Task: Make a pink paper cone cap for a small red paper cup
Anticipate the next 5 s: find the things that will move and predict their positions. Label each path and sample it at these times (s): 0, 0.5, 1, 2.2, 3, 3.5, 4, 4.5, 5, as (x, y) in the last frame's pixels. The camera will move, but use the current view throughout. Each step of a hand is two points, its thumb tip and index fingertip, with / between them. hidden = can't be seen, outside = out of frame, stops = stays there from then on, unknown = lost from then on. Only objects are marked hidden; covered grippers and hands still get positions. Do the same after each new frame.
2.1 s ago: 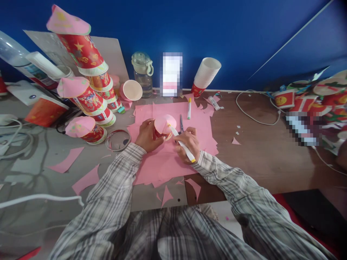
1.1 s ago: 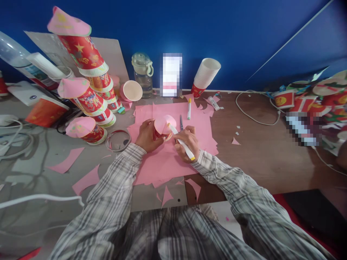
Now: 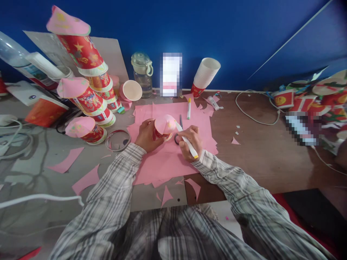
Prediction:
white marker with yellow end: (187, 141) (183, 144) (183, 144) (184, 144) (185, 142) (182, 147) stops
left hand: (166, 138)/(160, 121) (166, 138)/(160, 121) (166, 138)/(160, 121) (168, 137)/(159, 121) (164, 138)/(154, 114) (167, 143)/(157, 116) (167, 142)/(161, 124) stops
right hand: (178, 144)/(174, 134) (174, 148)/(171, 140) (176, 147)/(172, 138) (177, 148)/(171, 138) (178, 146)/(173, 136) (173, 153)/(169, 143) (173, 153)/(169, 142) (171, 153)/(168, 144) (171, 152)/(166, 141)

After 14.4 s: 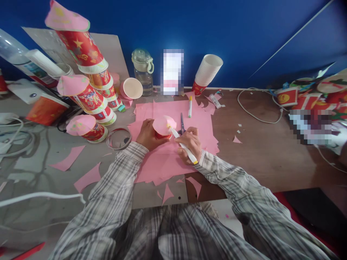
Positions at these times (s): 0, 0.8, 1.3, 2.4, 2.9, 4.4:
right hand: (177, 151)/(171, 141) (174, 155)/(170, 146) (171, 156)/(168, 147) (170, 155)/(171, 148) (174, 156)/(169, 147) (174, 155)/(170, 147)

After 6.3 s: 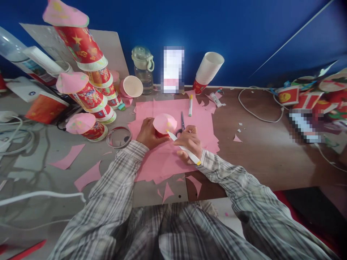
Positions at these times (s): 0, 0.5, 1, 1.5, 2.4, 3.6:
white marker with yellow end: (184, 148) (189, 145) (188, 147) (188, 148) (188, 147) (193, 130)
right hand: (173, 154)/(171, 145) (182, 149)/(174, 140) (179, 150)/(173, 142) (181, 150)/(174, 143) (180, 150)/(174, 141) (183, 135)/(184, 122)

